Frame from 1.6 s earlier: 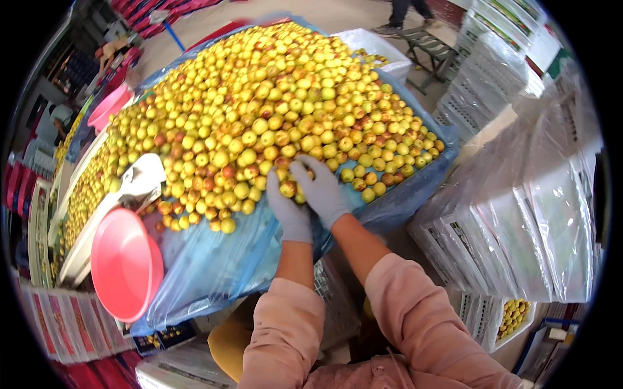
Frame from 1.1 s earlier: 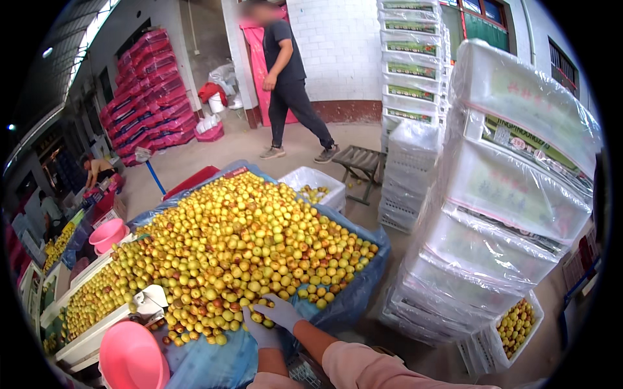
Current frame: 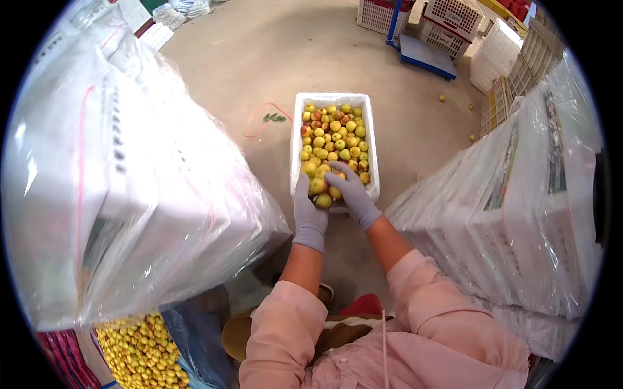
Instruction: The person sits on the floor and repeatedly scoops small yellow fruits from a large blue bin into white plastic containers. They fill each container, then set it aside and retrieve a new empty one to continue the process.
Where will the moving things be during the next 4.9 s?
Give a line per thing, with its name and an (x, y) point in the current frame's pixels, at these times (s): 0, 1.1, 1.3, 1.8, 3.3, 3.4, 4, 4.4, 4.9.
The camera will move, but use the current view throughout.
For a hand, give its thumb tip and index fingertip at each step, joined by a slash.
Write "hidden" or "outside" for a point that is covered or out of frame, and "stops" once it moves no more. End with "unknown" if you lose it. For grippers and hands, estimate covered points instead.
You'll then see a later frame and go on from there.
white plastic-lined crate: hidden hidden hidden hidden outside outside (276, 379) (273, 370) (272, 372)
left hand: (306, 174)/(317, 168) (233, 340)/(226, 333) (234, 350)/(219, 342) (244, 368)/(227, 358) outside/(205, 378) outside outside outside (280, 375)/(275, 374)
right hand: (333, 175)/(338, 164) (340, 166)/(353, 147) (337, 198)/(349, 177) unknown

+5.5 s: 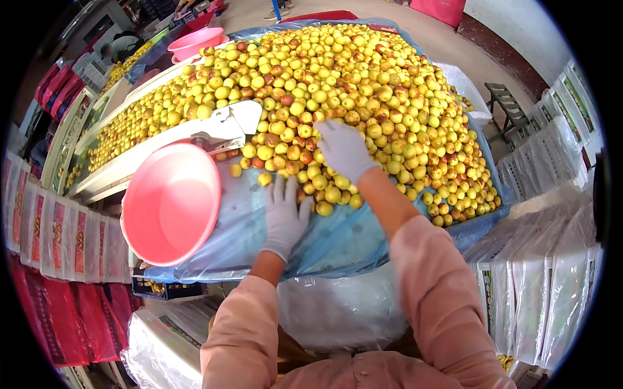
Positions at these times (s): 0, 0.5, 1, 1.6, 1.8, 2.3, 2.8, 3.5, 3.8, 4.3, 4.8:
small yellow-green fruit: hidden (311, 191) (113, 282) hidden hidden hidden hidden hidden hidden hidden hidden
left hand: (309, 200)/(292, 177) (290, 184)/(310, 183) (98, 281)/(102, 276) (283, 200)/(278, 186) (318, 208)/(310, 194) (242, 168)/(242, 162) (360, 200)/(357, 193) (262, 193)/(257, 185) (288, 153)/(289, 146) (324, 97)/(334, 96) (376, 138)/(370, 125)
right hand: (321, 140)/(320, 133) (314, 199)/(308, 186) (373, 208)/(373, 181) (375, 201)/(382, 190) (353, 219)/(358, 204) (410, 205)/(419, 186) (385, 205)/(381, 194) (426, 225)/(427, 210) (430, 241)/(433, 224) (425, 251)/(429, 230) (425, 243)/(429, 227)

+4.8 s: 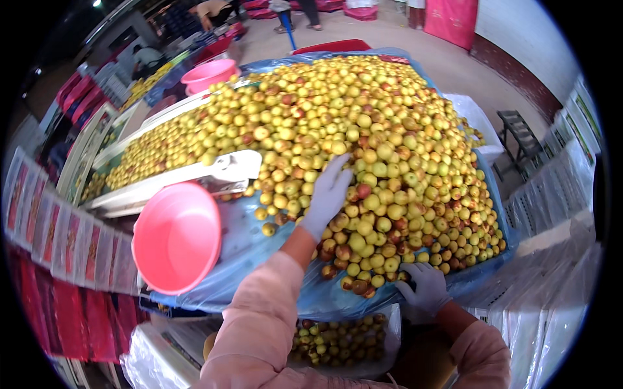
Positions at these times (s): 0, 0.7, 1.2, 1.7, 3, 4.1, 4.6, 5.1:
left hand: (349, 173)/(347, 159) (274, 151)/(280, 148) (290, 122)/(295, 121) (366, 111)/(355, 99) (333, 116)/(325, 107) (274, 287)/(280, 280) (315, 275)/(314, 260) (337, 365)/(341, 344)
right hand: (397, 285)/(406, 268) (398, 297)/(405, 277) (392, 300)/(402, 278) (393, 297)/(402, 280) (393, 300)/(400, 272) (394, 308)/(400, 294) (350, 293)/(356, 269) (338, 360)/(332, 347)

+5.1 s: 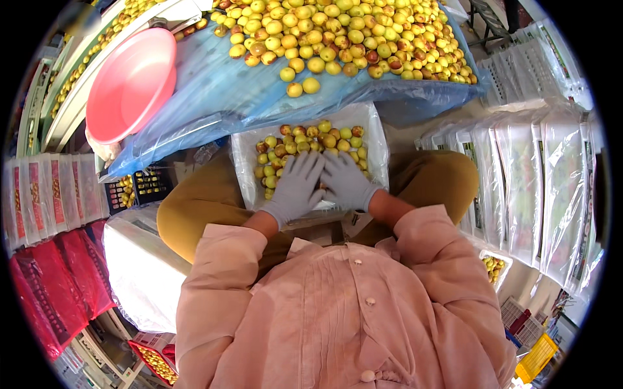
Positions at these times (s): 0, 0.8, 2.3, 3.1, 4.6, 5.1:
left hand: (322, 188)/(321, 160) (268, 51)/(261, 47) (318, 157)/(317, 134) (225, 154)/(233, 145) (305, 147)/(302, 125) (247, 151)/(241, 148)
right hand: (322, 187)/(313, 169) (330, 61)/(342, 47) (398, 77)/(403, 66) (303, 139)/(293, 128) (347, 133)/(346, 130) (309, 149)/(314, 121)

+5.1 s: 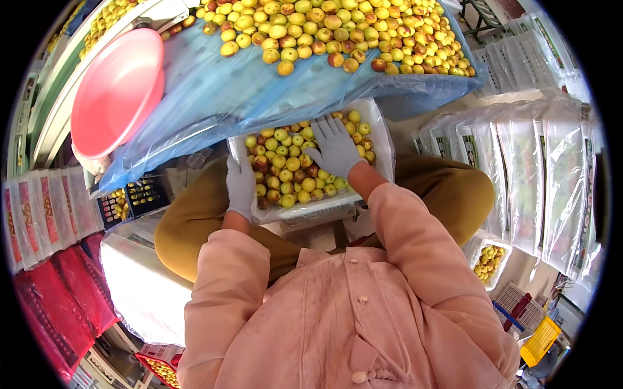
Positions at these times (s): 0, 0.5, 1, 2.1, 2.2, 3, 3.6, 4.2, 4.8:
white plastic-lined crate: (310, 163) (313, 160) (314, 157) (468, 281) (459, 292) (464, 300) (463, 298) (449, 284) (448, 288)
left hand: (244, 154)/(237, 151) (244, 136)/(237, 125) (246, 152)/(243, 145) (395, 219)/(422, 214) (416, 217)/(433, 218) (466, 213)/(468, 210) (477, 213)/(471, 221) (423, 206)/(441, 203) unknown
right hand: (309, 148)/(312, 119) (354, 204)/(346, 203) (341, 184)/(341, 178) (485, 340)/(493, 314) (471, 354)/(482, 332) (444, 364)/(449, 366) (444, 362)/(446, 363) (443, 343)/(438, 359) (404, 263)/(421, 280)

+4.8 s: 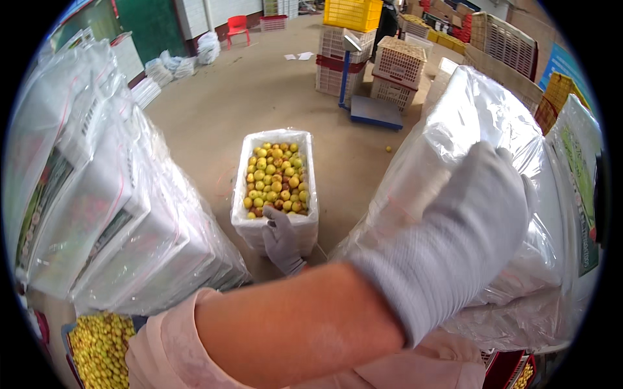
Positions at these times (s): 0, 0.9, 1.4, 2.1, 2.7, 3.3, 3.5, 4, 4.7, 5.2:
white plastic-lined crate: (467, 185) (346, 322) outside outside outside outside stops
left hand: (477, 210)/(490, 188) (367, 359)/(308, 349) outside outside outside outside outside outside outside outside
right hand: (272, 225)/(273, 208) (313, 159)/(313, 139) (221, 240)/(170, 214) outside (262, 366)/(239, 374) outside outside outside outside outside

